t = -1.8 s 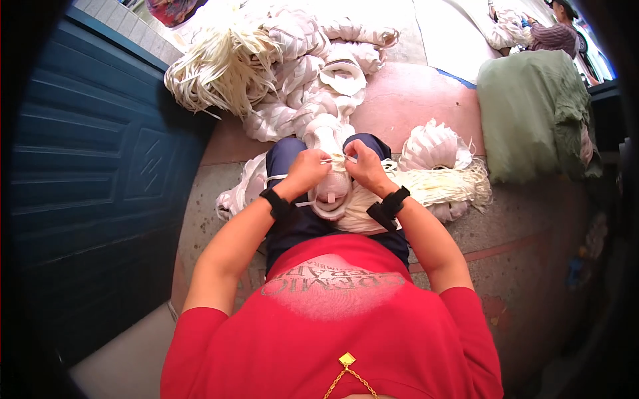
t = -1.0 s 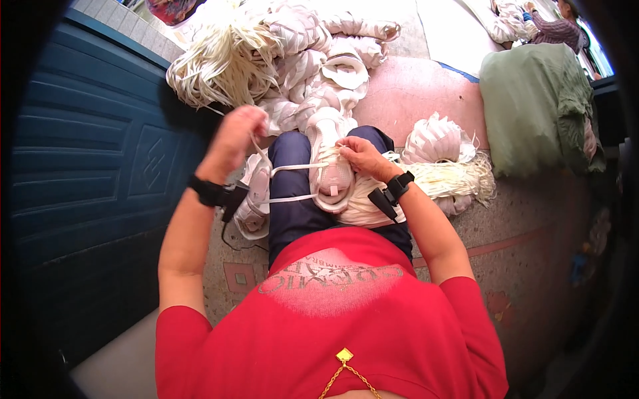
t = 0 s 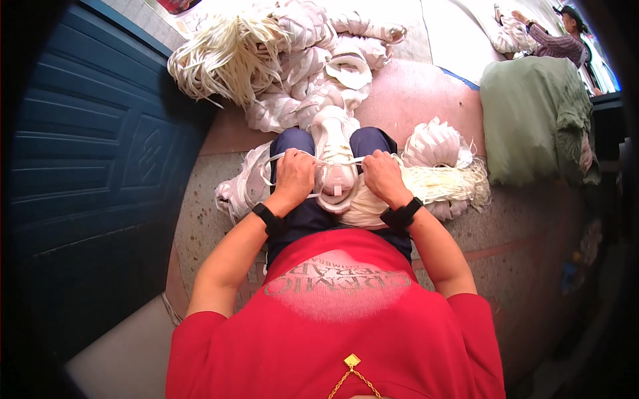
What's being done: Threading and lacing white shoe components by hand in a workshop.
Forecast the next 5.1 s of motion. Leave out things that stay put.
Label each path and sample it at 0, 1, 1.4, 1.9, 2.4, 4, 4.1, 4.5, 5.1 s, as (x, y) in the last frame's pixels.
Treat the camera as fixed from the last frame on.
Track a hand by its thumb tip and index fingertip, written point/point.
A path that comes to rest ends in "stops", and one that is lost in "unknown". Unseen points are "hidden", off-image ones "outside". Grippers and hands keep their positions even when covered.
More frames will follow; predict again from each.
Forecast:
white flat shoelace: (335, 160) (335, 161) (348, 158) (341, 149) (352, 154) (341, 160) (341, 159) (339, 162) (331, 159)
left hand: (314, 166)/(313, 163) (324, 178)/(318, 170) (350, 146)/(353, 132) (354, 136)/(349, 118) (367, 134)/(349, 113) (345, 142)/(348, 131) (326, 147)/(332, 139) (313, 163)/(313, 163) (317, 167)/(311, 169)
right hand: (368, 167)/(369, 168) (359, 167)/(363, 168) (357, 168)/(359, 167) (352, 168)/(354, 166) (450, 125)/(446, 118) (405, 185)/(402, 177) (411, 183)/(408, 174) (498, 145)/(496, 115) (330, 167)/(334, 172)

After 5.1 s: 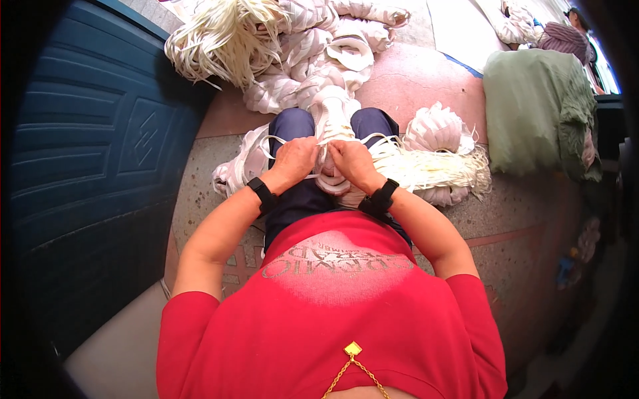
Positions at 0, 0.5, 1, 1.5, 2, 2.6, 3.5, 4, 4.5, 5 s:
white and pink shoe upper: (330, 146) (331, 146) (337, 147) (345, 148) (345, 148) (338, 145) stops
white flat shoelace: (332, 139) (330, 139) (344, 135) (362, 132) (337, 136) (330, 138) (334, 138) (336, 137) (340, 133) (333, 139)
left hand: (317, 147)/(311, 148) (311, 141)/(309, 141) (325, 133)/(320, 135) (351, 137)/(355, 146) (222, 76)/(231, 80) (302, 155)/(302, 154) (320, 153)/(312, 154) (319, 157)/(319, 155) (341, 117)/(338, 116) (266, 119)/(264, 119)
right hand: (331, 147)/(335, 153) (333, 156)/(337, 153) (490, 86)/(465, 85) (481, 67)/(475, 71) (372, 149)/(371, 145) (360, 151)/(359, 152) (356, 152)/(364, 154) (357, 154)/(359, 154) (346, 113)/(347, 115) (385, 137)/(380, 130)

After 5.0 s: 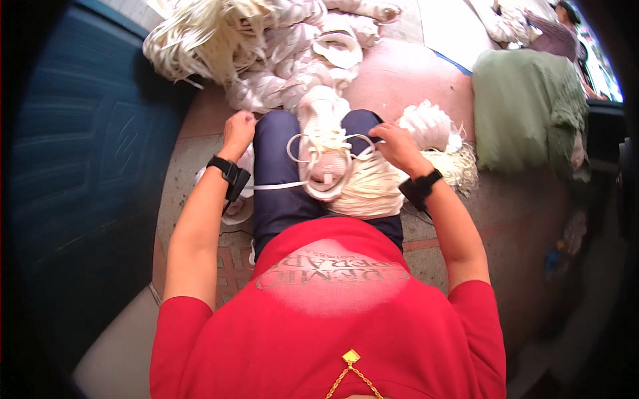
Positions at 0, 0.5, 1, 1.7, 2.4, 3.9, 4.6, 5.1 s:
white and pink shoe upper: (243, 165) (235, 154) (235, 145) (273, 153) (338, 168) (334, 154) (333, 156) (328, 158)
white flat shoelace: (368, 149) (387, 130) (484, 176) (444, 163) (400, 152) (359, 153) (372, 138) (375, 151)
left hand: (255, 119)/(253, 118) (246, 167)/(239, 159) (242, 145)/(242, 144) (254, 130)/(249, 134) (304, 181)/(296, 170) (349, 198)/(347, 195) (354, 208)/(349, 204) (309, 147)/(304, 144)
right hand: (379, 142)/(374, 134) (426, 112)/(413, 105) (503, 150)/(509, 139) (247, 174)/(249, 161) (422, 152)/(419, 148) (365, 152)/(352, 156) (377, 136)/(374, 140) (383, 138)/(375, 134)

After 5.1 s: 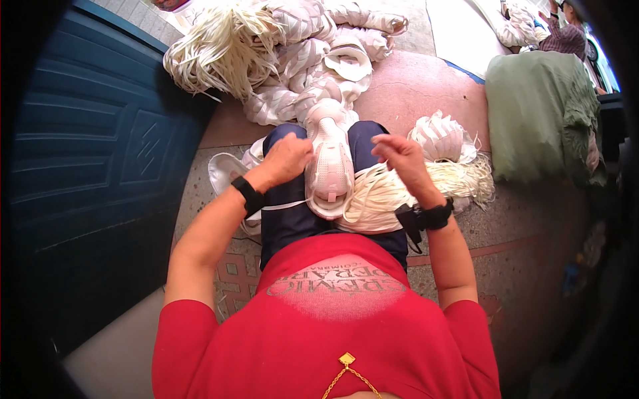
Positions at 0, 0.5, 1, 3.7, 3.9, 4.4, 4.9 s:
white flat shoelace: (374, 160) (339, 145) (334, 144) (332, 145) (332, 145) (329, 144) (334, 143)
left hand: (311, 158)/(307, 155) (323, 137)/(321, 134) (332, 148)/(324, 143) (314, 148)/(313, 145) (313, 145)/(312, 145) (310, 149)/(308, 148) (315, 142)/(312, 145)
right hand: (381, 146)/(373, 142) (347, 147)/(349, 148) (345, 145)/(346, 146) (355, 150)/(355, 152) (353, 147)/(354, 149) (350, 150)/(351, 151) (350, 147)/(354, 147)

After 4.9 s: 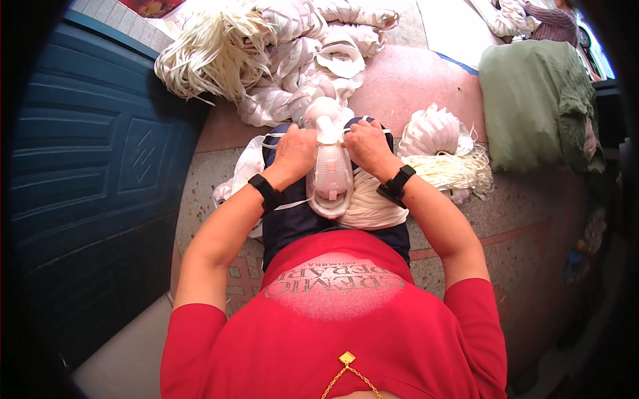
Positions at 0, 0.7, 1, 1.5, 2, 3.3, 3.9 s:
left hand: (311, 141)/(309, 144) (310, 157)/(307, 155) (310, 154)/(310, 154) (313, 154)/(314, 150) (314, 154)/(316, 148) (330, 147)/(328, 144) (313, 134)/(315, 135)
right hand: (346, 144)/(351, 145) (346, 151)/(344, 148) (344, 153)/(342, 151) (339, 156)/(339, 154) (320, 155)/(326, 151) (332, 141)/(328, 137) (343, 109)/(331, 112)

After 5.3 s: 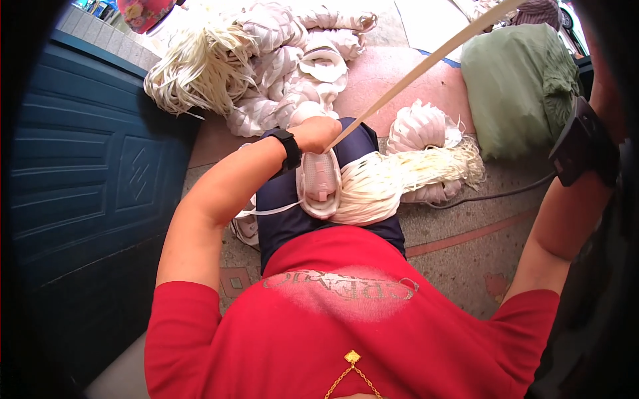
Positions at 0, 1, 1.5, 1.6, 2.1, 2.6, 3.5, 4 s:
white and pink shoe upper: (318, 172) (350, 156) (319, 166) stops
white flat shoelace: (374, 110) (391, 94) (348, 120) (338, 127) (315, 147) stops
left hand: (330, 143)/(329, 136) (354, 123)/(360, 109) (322, 120)/(326, 115) (328, 129)/(333, 125) (100, 136)/(99, 145) (275, 144)/(281, 154) (295, 153)/(294, 154) (309, 162)/(297, 158)

